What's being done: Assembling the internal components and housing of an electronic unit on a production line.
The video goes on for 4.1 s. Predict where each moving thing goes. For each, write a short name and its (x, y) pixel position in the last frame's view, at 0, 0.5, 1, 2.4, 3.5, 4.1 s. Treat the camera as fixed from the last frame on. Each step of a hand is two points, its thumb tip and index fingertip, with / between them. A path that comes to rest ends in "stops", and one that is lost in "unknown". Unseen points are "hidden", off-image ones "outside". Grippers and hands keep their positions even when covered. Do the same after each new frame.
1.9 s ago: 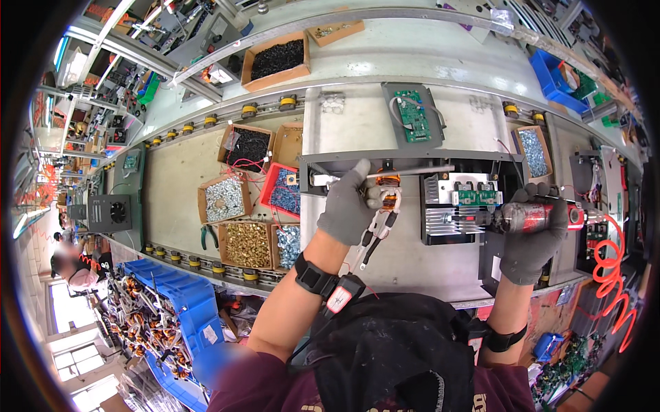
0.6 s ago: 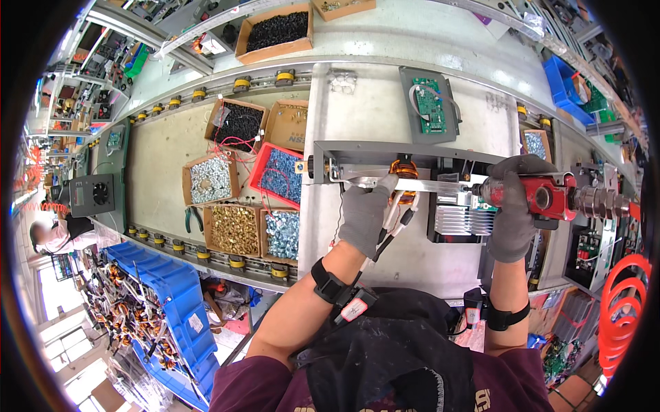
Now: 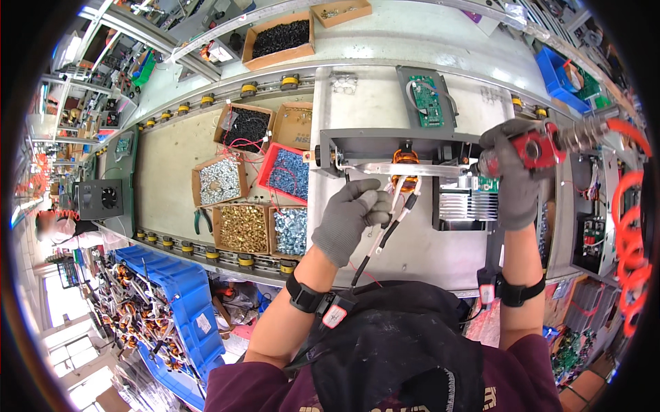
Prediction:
red pneumatic screwdriver: (526, 152) (519, 304) (503, 335) (511, 303) (573, 226) (558, 199)
white coil lead with black sleeve: (409, 203) (409, 203) (409, 203) (421, 241) (470, 192) hidden
left hand: (372, 187)/(379, 186) (413, 224)/(413, 235) (415, 245)/(421, 249) (409, 234)/(422, 233) (468, 198)/(461, 192) (456, 215)/(452, 206)
right hand: (496, 137)/(506, 123) (520, 311)/(548, 253) (486, 336)/(526, 298) (533, 297)/(538, 281) (565, 206)/(584, 188) (533, 182)/(554, 162)

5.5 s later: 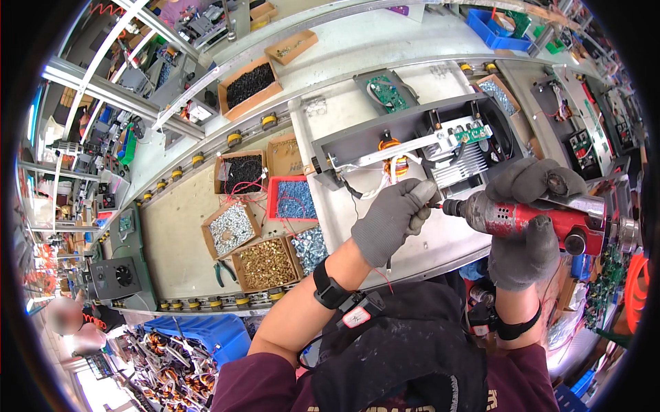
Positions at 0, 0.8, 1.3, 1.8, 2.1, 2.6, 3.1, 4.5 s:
red pneumatic screwdriver: (529, 221) (531, 256) (566, 239) (574, 145) (556, 125) (542, 120) (531, 116) (563, 182)
white coil lead with black sleeve: (380, 230) (380, 230) (386, 206) (454, 164) (455, 157) (408, 176) (408, 179) (428, 170)
left hand: (429, 181)/(433, 201) (419, 202)/(420, 208) (395, 244)/(398, 242) (471, 165)/(455, 185) (474, 161)/(456, 180) (471, 152)/(462, 152) (459, 170)/(459, 165) (317, 195)/(316, 191)
right hand: (540, 224)/(545, 176) (565, 271)/(564, 218) (592, 240)/(588, 209) (591, 142)/(586, 122) (562, 126)/(564, 106) (521, 111)/(533, 97) (507, 108)/(515, 95) (568, 174)/(566, 148)

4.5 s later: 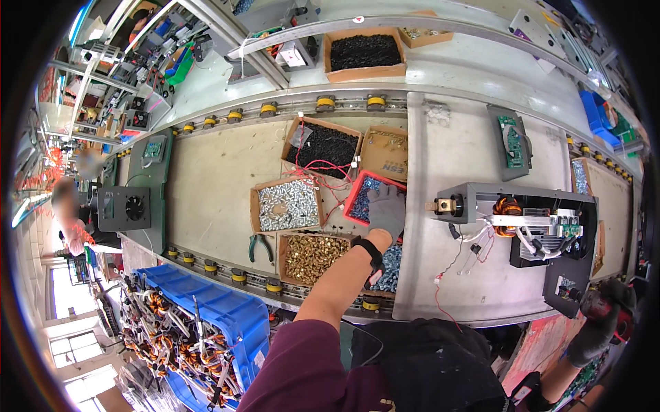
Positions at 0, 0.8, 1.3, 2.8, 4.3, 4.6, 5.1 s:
red pneumatic screwdriver: (608, 312) (593, 335) (585, 329) (558, 345) (567, 329) (550, 362) (547, 377)
left hand: (398, 206)/(398, 200) (479, 251)/(477, 260) (498, 261)/(499, 275) (475, 316)/(480, 304) (450, 276)/(449, 288) (468, 303)/(467, 320) (487, 317)/(476, 338)
right hand: (614, 309)/(622, 288) (597, 371)/(622, 314) (600, 343)/(588, 301) (565, 353)/(584, 313) (572, 371)/(593, 316) (562, 371)/(559, 320) (547, 387)/(556, 351)

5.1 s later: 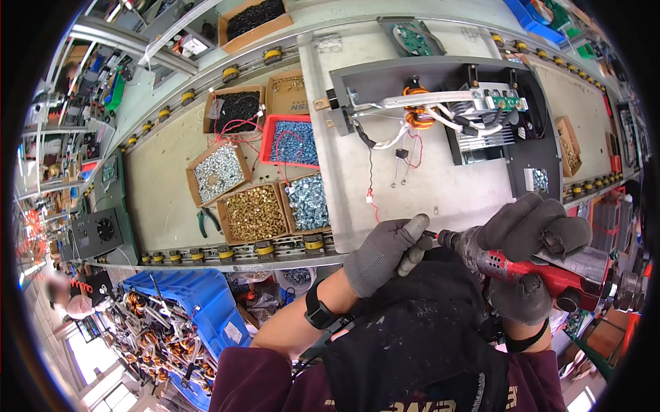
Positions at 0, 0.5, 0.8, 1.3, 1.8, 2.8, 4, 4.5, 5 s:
red pneumatic screwdriver: (526, 270) (538, 268) (545, 258) (552, 252) (566, 179) (438, 52) (532, 262) hidden hidden
thin red wire with white connector: (370, 199) (370, 199) (370, 199) (370, 199) (422, 182) (395, 140) (391, 164) (408, 149) (360, 155)
left hand: (423, 215)/(425, 249) (434, 215)/(441, 238) (440, 217)/(438, 245) (404, 251)/(413, 248) (433, 168)/(432, 167) (410, 120)/(416, 131) (375, 159)/(378, 158) (400, 157)/(405, 143) (342, 172)/(350, 161)
right hand: (529, 284)/(529, 230) (551, 283)/(537, 227) (558, 269)/(532, 207) (560, 255)/(569, 217) (591, 181)/(583, 148) (439, 46)/(443, 21) (518, 269)/(533, 260) (521, 171)/(523, 146) unknown

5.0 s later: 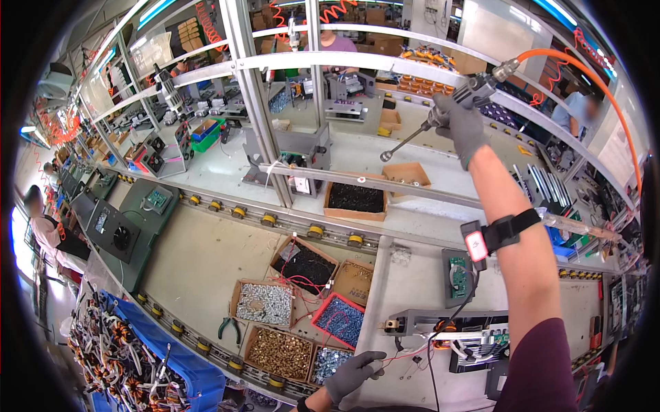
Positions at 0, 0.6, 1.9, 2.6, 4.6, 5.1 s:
thin red wire with white connector: (397, 357) (398, 371) (398, 371) (398, 371) hidden hidden
silver pneumatic wrench with long socket: (472, 93) (539, 299) (501, 313) (440, 40) hidden hidden
left hand: (380, 364)/(384, 355) (401, 336)/(389, 297) (396, 331)/(390, 298) (400, 331)/(397, 302) unknown
right hand: (437, 95)/(439, 100) (562, 278)/(557, 269) (523, 298)/(516, 298) (423, 51)/(450, 47) unknown

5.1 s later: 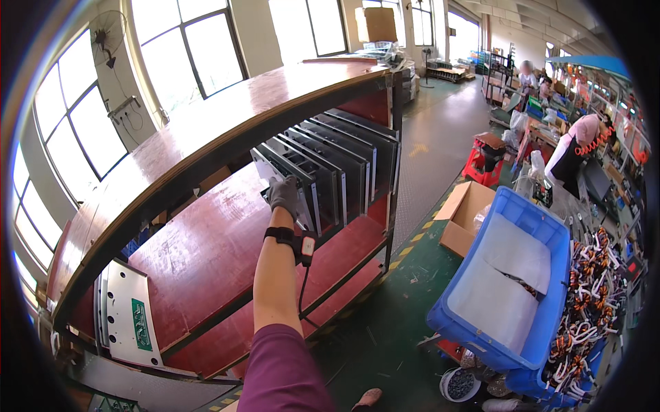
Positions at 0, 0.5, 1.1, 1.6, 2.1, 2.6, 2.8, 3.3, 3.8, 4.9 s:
silver metal panel with green circuit board: (280, 185) (236, 279) hidden hidden hidden hidden hidden hidden hidden hidden
left hand: (290, 178)/(273, 177) (219, 293)/(222, 288) outside unknown

